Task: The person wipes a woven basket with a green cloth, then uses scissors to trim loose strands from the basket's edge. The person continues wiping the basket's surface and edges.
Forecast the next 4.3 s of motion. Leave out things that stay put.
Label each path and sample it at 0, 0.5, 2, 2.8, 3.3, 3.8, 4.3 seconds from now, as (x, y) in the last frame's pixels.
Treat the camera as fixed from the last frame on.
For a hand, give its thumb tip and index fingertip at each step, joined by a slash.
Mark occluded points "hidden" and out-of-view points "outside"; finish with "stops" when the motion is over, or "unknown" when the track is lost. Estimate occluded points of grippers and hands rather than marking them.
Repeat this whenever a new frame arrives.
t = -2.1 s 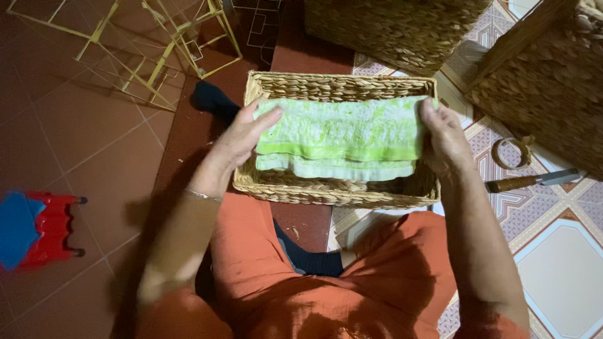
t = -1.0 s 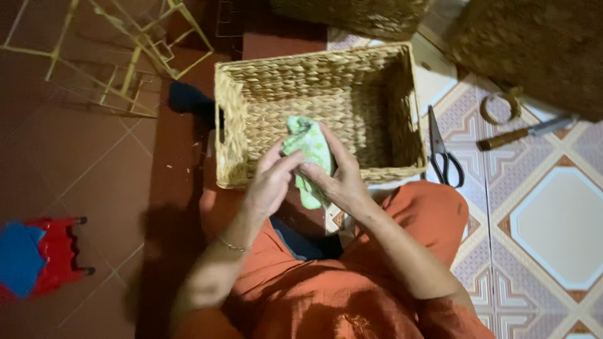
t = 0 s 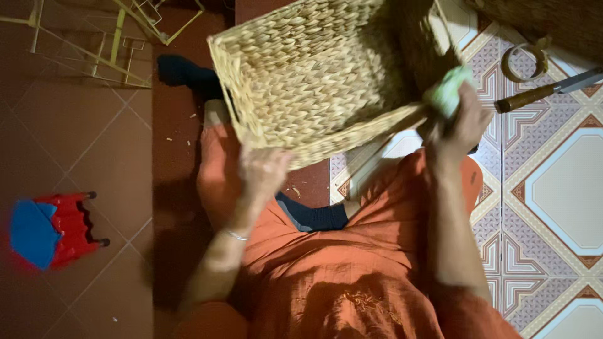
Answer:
light woven rectangular basket: (332, 75) (341, 67) (332, 72) (338, 68) (338, 59) (349, 68) (345, 79)
green cloth: (449, 91) (348, 136) (459, 73) (464, 58) (311, 153) (439, 83) (285, 199)
left hand: (297, 156)/(285, 157) (318, 160)/(311, 160) (322, 158)/(321, 152) (299, 163)/(295, 157) (297, 165)/(291, 160) (300, 176)/(283, 141) (298, 184)/(273, 145)
right hand: (441, 107)/(461, 88) (357, 151)/(353, 127) (462, 101)/(474, 69) (459, 89)/(478, 55) (318, 171)/(310, 149) (437, 107)/(450, 76) (289, 202)/(281, 179)

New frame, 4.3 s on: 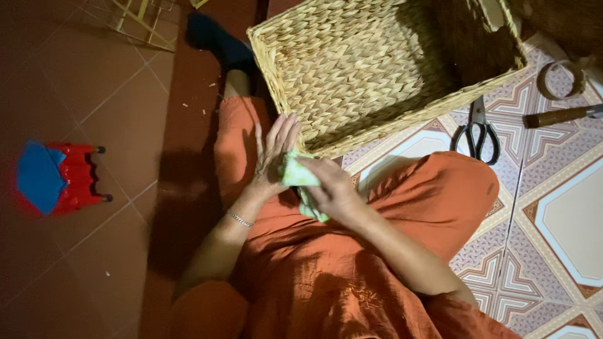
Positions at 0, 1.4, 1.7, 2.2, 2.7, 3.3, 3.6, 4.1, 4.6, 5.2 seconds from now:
light woven rectangular basket: (382, 62) (376, 33) (379, 51) (373, 45) (366, 36) (364, 23) (373, 24) (369, 22) (376, 23) (388, 16)
green cloth: (301, 179) (452, 116) (502, 110) (489, 108) outside (280, 140) (361, 83) (409, 26) (265, 162) outside
left hand: (315, 165)/(297, 122) (281, 76)/(288, 89) (273, 84)/(271, 101) (253, 56)/(252, 64) (248, 31)/(249, 47) (244, 22)/(244, 42) (244, 17)/(241, 48) (243, 30)/(243, 53) (249, 33)/(256, 50) (254, 26)/(252, 48)
right hand: (305, 182)/(301, 157) (461, 119)/(471, 106) (505, 113)/(518, 111) (501, 112)/(509, 107) (475, 45)/outside (300, 155)/(290, 135) (375, 100)/(392, 73) (404, 39)/(431, 13) (282, 173)/(263, 151) outside

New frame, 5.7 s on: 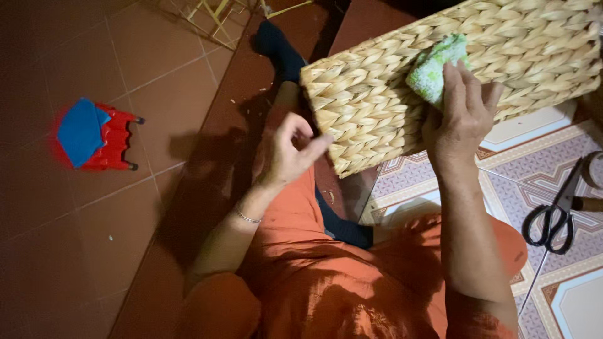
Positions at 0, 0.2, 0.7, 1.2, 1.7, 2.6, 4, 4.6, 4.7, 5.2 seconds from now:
light woven rectangular basket: (448, 77) (445, 73) (443, 65) (449, 60) (454, 60) (406, 63) stops
green cloth: (438, 69) (436, 65) (441, 57) (446, 54) (352, 102) (425, 78) stops
black-handled scissors: (556, 212) (556, 212) (556, 212) (556, 212) (556, 212) outside (379, 200) (377, 205) (374, 203) (372, 213)
left hand: (325, 135)/(307, 136) (325, 137)/(317, 141) (312, 135)/(316, 136) (329, 135)/(325, 132) (324, 129)/(321, 133) (327, 150)/(328, 149) (336, 148)/(337, 149) (333, 152)/(332, 155) (334, 153)/(332, 155) (321, 153)/(324, 154)
right hand: (443, 99)/(450, 65) (438, 95)/(447, 63) (452, 89)/(454, 59) (455, 89)/(458, 55) (365, 136)/(364, 99) (596, 190)/outside (413, 219)/(384, 199) (386, 214)/(381, 196) (385, 214)/(376, 194) (381, 235)/(381, 203)

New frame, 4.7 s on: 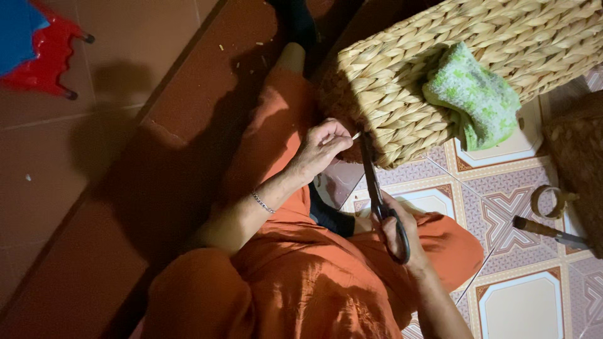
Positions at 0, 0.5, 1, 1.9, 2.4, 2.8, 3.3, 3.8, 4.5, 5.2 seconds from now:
light woven rectangular basket: (466, 66) (466, 66) (466, 66) (466, 66) (477, 58) (475, 50) (475, 55) (476, 52) (474, 61) (521, 119)
green cloth: (471, 96) (471, 96) (471, 96) (471, 96) (437, 68) (505, 66) (462, 88) (451, 117) (386, 142) (519, 109)
black-handled scissors: (380, 204) (373, 213) (448, 272) (472, 279) (486, 279) stops
left hand: (349, 143)/(346, 145) (331, 138)/(333, 139) (329, 155)/(324, 150) (272, 102)/(272, 87) (345, 49)/(338, 28) (341, 45)/(344, 44) (330, 29)/(329, 51) (327, 24)/(328, 47) (324, 27)/(322, 55) (390, 97)/(389, 98)
right hand: (386, 216)/(375, 193) (375, 235)/(376, 203) (439, 281)/(458, 253) (471, 275)/(482, 282) (424, 107)/(479, 60) (513, 89)/(534, 69) (464, 121)/(490, 88) (466, 127)/(502, 111) (391, 179)/(405, 138) (506, 123)/(542, 111)

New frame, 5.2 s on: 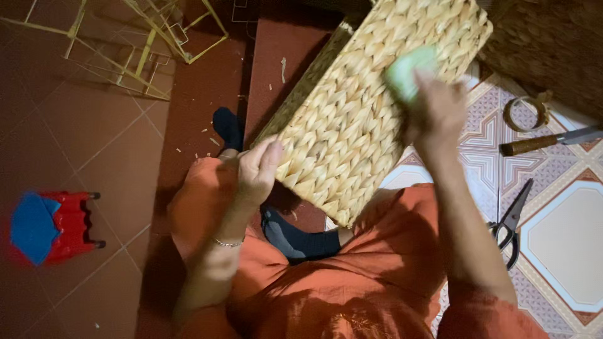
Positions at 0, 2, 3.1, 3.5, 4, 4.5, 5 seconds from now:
light woven rectangular basket: (372, 105) (377, 99) (369, 85) (363, 90) (345, 76) (333, 78) (327, 85)
green cloth: (411, 73) (312, 161) (303, 201) (424, 72) (307, 177) (326, 138) (454, 83)
left hand: (275, 145)/(282, 142) (260, 123)/(262, 146) (253, 112)/(260, 134) (246, 107)/(257, 125) (227, 93)/(241, 104) (217, 90)/(233, 99) (216, 147)/(216, 129)
right hand: (402, 94)/(417, 71) (338, 170)/(333, 158) (360, 206)/(343, 178) (430, 102)/(445, 72) (360, 193)/(351, 161) (346, 166)/(344, 143) (457, 97)/(477, 73)

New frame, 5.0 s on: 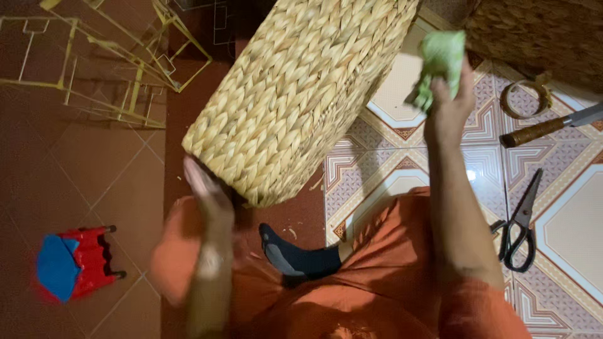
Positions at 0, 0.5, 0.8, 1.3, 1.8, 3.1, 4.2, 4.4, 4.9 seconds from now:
light woven rectangular basket: (303, 89) (301, 93) (317, 107) (331, 112) (326, 108) (322, 111) (337, 107) (332, 108) (334, 103)
green cloth: (439, 68) (425, 31) (457, 29) (407, 65) (327, 158) (303, 186) (293, 194) (414, 61) (241, 195)
left hand: (194, 168)/(196, 149) (263, 215)/(228, 183) (241, 204)/(227, 187) (253, 177)/(238, 160) (238, 165)/(224, 148) (232, 163)/(217, 147) (283, 197)/(245, 163) (289, 203)/(256, 165) (274, 203)/(254, 173)
right hand: (434, 86)/(452, 58) (420, 32)/(430, 7) (455, 39)/(468, 10) (400, 98)/(408, 70) (345, 166)/(340, 153) (318, 206)/(309, 176) (313, 205)/(301, 180) (399, 101)/(405, 70) (274, 209)/(246, 185)

